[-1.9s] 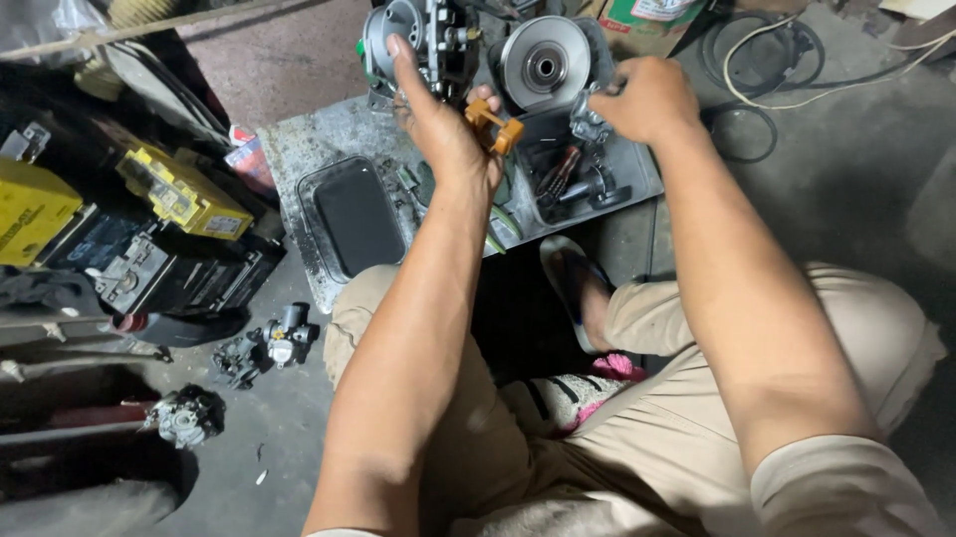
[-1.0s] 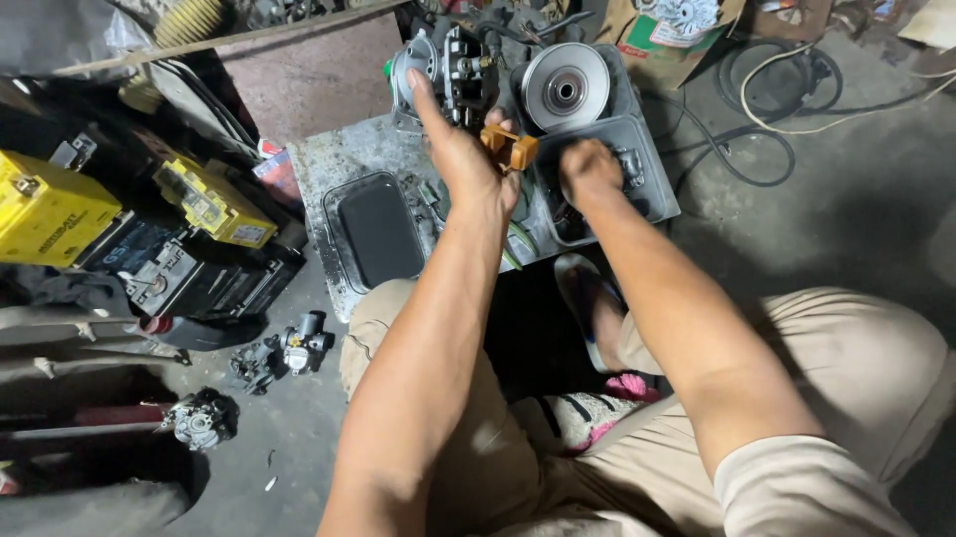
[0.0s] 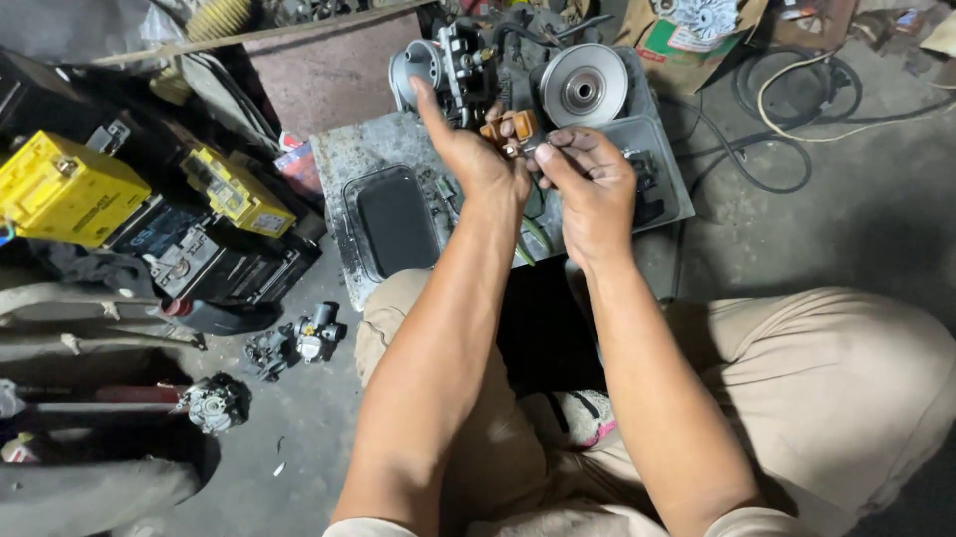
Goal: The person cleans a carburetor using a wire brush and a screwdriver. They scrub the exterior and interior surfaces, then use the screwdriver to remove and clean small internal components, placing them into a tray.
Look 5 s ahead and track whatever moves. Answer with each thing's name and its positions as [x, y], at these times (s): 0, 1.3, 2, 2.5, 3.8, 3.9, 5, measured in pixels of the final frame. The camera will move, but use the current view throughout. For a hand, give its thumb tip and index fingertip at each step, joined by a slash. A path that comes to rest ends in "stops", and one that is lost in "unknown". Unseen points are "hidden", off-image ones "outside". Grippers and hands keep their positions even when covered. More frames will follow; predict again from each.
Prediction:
silver carburetor body: [445, 75] [445, 70] [471, 61] [480, 67] [509, 67] [508, 69] [529, 91]
orange carburetor float: [511, 128] [509, 130] [517, 132] [528, 150] [543, 66] [536, 69] [555, 99]
left hand: [409, 93]/[480, 91] [416, 92]/[452, 66] [447, 75]/[484, 60] [449, 73]/[500, 61] [469, 73]/[557, 84] [469, 75]/[561, 77] [488, 75]/[540, 68]
right hand: [548, 157]/[558, 141] [530, 164]/[535, 149] [524, 164]/[521, 144] [517, 171]/[524, 131] [518, 118]/[530, 51] [517, 116]/[531, 55] [548, 106]/[558, 60]

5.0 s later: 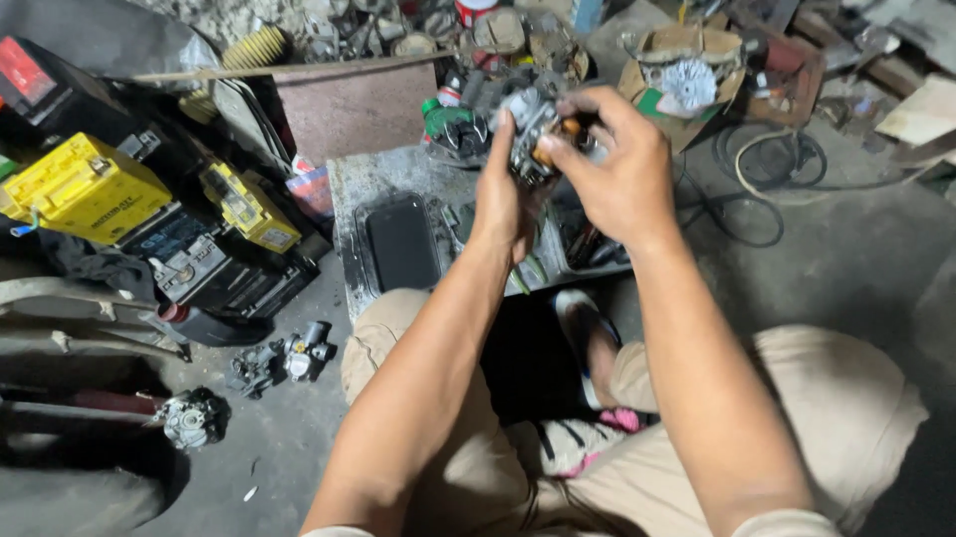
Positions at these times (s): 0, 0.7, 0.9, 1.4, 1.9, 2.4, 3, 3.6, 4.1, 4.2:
orange carburetor float: [557, 139] [540, 141] stops
silver carburetor float bowl: [614, 207] [614, 207] [614, 207] [614, 207] [614, 207] [614, 207] [613, 195] [612, 187] [562, 209] [562, 209]
left hand: [502, 115]/[545, 114] [516, 117]/[548, 133] [512, 118]/[538, 122] [507, 120]/[526, 135] [508, 128]/[499, 130] stops
right hand: [550, 144]/[562, 107] [571, 134]/[579, 95] [570, 164]/[567, 155] [548, 206]/[549, 201] [594, 174]/[591, 160] [563, 223]/[552, 209] [579, 209]/[566, 193] [605, 195]/[621, 164] [608, 217]/[619, 209] [603, 232]/[609, 222]

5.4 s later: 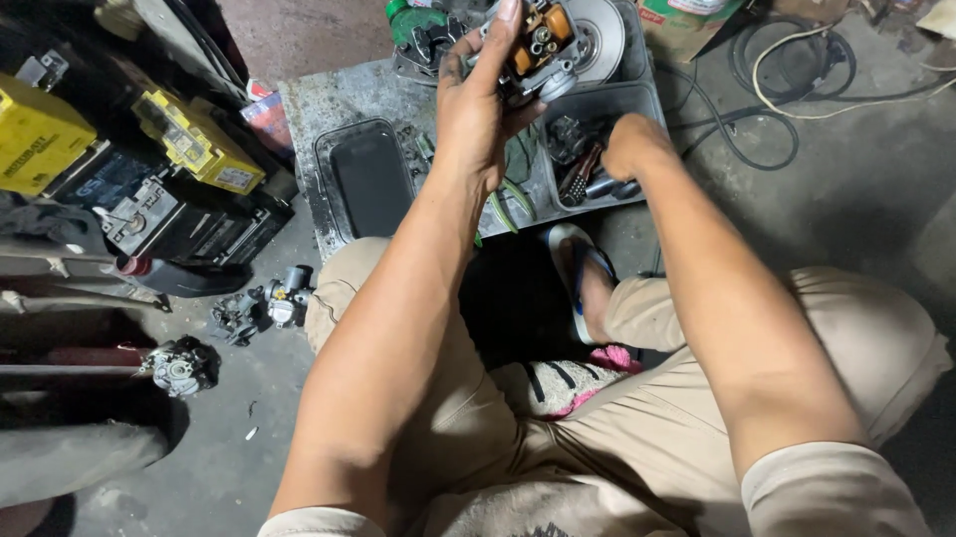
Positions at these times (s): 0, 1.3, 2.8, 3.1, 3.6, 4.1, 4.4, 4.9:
silver carburetor body: [539, 51] [531, 44] [525, 47] [480, 37] [471, 43] [480, 46] stops
orange carburetor float: [541, 42] [529, 35] [522, 33] [472, 21] [462, 26] [473, 28] stops
stars-and-stripes handled screwdriver: [580, 173] [580, 173] [580, 173] [580, 173] [580, 173] [580, 173] [577, 176] [631, 156]
black diaphragm slide with spring: [612, 185] [612, 185] [620, 86] [512, 134] [501, 160] [517, 159] stops
left hand: [500, 30]/[498, 33] [487, 14]/[522, 20] [478, 19]/[507, 18] [427, 14]/[463, 12] [417, 16]/[449, 14] [428, 17]/[463, 17] [432, 16]/[468, 18] [433, 21]/[471, 19]
right hand: [622, 157]/[635, 155] [620, 125]/[618, 120] [620, 118]/[606, 71] [526, 164]/[508, 132] [514, 188]/[483, 127] [570, 116]/[569, 77] [599, 148]/[609, 140] [628, 142]/[643, 135]

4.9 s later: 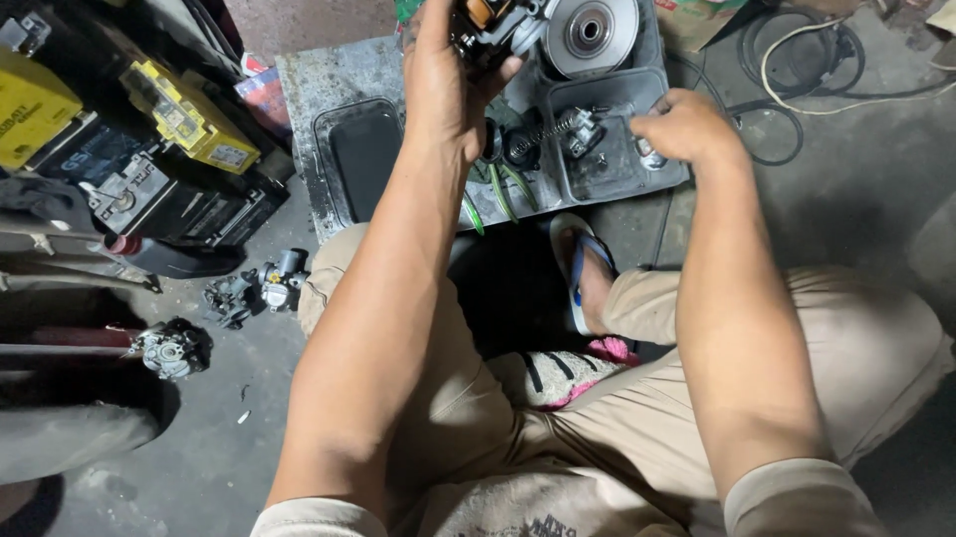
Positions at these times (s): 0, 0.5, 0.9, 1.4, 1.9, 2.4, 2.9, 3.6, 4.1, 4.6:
orange carburetor float: [488, 9] [497, 6] [496, 6] [499, 9] [504, 12] [504, 8] [509, 5] [506, 8] stops
silver carburetor float bowl: [580, 131] [580, 131] [580, 131] [606, 114] hidden hidden hidden hidden hidden hidden
stars-and-stripes handled screwdriver: [647, 148] [621, 159] [600, 168] [601, 173] [601, 173] [601, 173] [601, 173] [593, 177] [621, 156] [657, 147]
right hand: [640, 133]/[656, 127] [610, 159]/[610, 100] [611, 128]/[618, 122] [599, 141]/[625, 101] [640, 197]/[661, 170] [588, 137]/[582, 128] [592, 134]/[585, 119] [587, 152]/[634, 124] [613, 149]/[646, 162] [647, 134]/[681, 160]

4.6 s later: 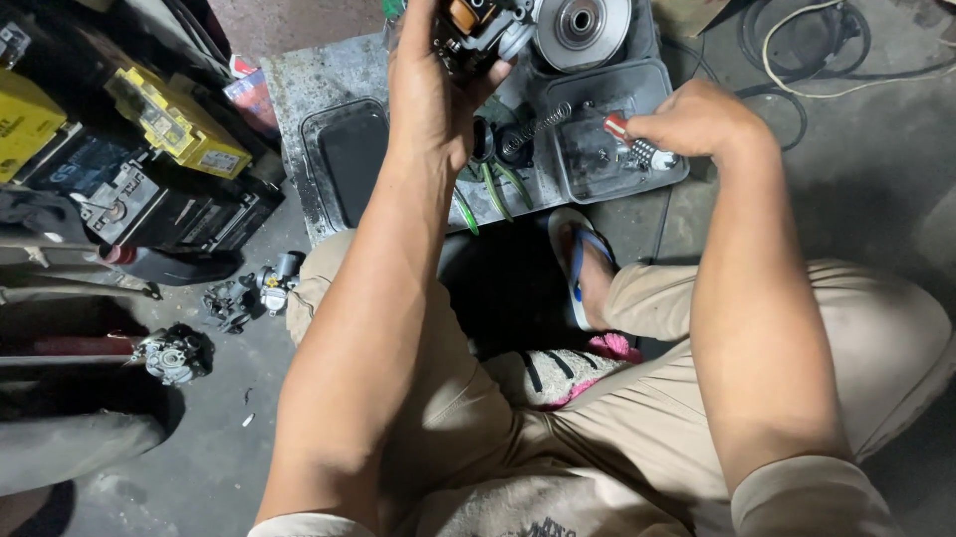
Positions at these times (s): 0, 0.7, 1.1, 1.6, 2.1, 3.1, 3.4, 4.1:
silver carburetor float bowl: hidden hidden [627, 138] [627, 138] [627, 138] [634, 128] [647, 96] [639, 149]
stars-and-stripes handled screwdriver: [639, 145] [585, 167] [576, 170] stops
right hand: [631, 131]/[667, 155] [581, 160]/[611, 172] [610, 181]/[598, 184] [609, 164]/[599, 161] [604, 94]/[600, 69] [639, 130]/[656, 112] [667, 89]/[668, 64] [636, 152]/[641, 131]

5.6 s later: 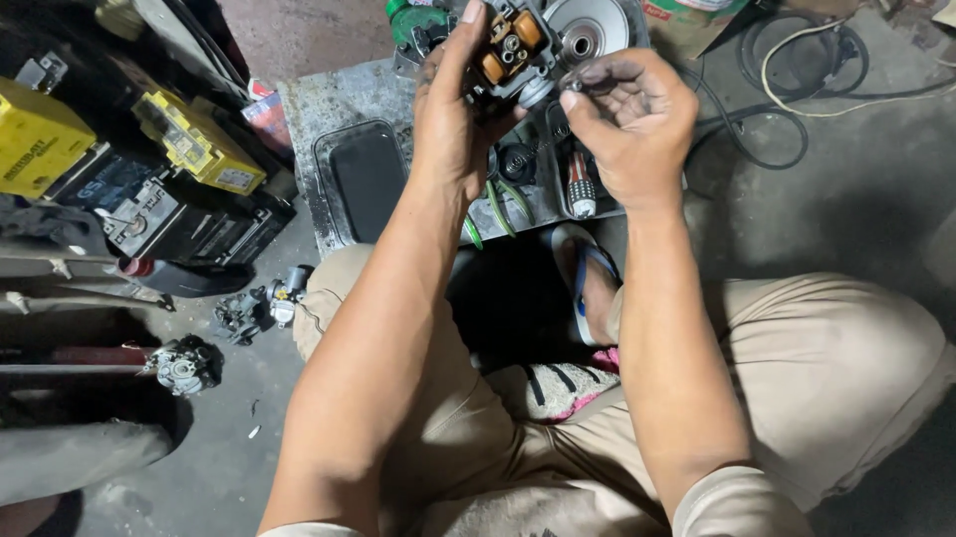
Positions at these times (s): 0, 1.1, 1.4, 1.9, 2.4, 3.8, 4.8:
silver carburetor body: [511, 60] [510, 71] [510, 72] [510, 72] [506, 66] [512, 69] [485, 65]
orange carburetor float: [509, 48] [506, 56] [506, 57] [506, 56] [504, 53] [507, 54] [476, 51]
stars-and-stripes handled screwdriver: [580, 183] [580, 183] [580, 183] [580, 183] [580, 183] [580, 183] [677, 172]
left hand: [465, 26]/[501, 35] [465, 44]/[487, 37] [464, 43]/[486, 37] [463, 42]/[490, 38] [460, 40]/[485, 32] [462, 41]/[487, 35] [434, 37]/[474, 35]
right hand: [575, 103]/[597, 75] [624, 137]/[628, 133] [620, 147]/[621, 135] [617, 119]/[613, 133] [664, 97]/[664, 89] [615, 153]/[608, 132] [648, 142]/[648, 132]

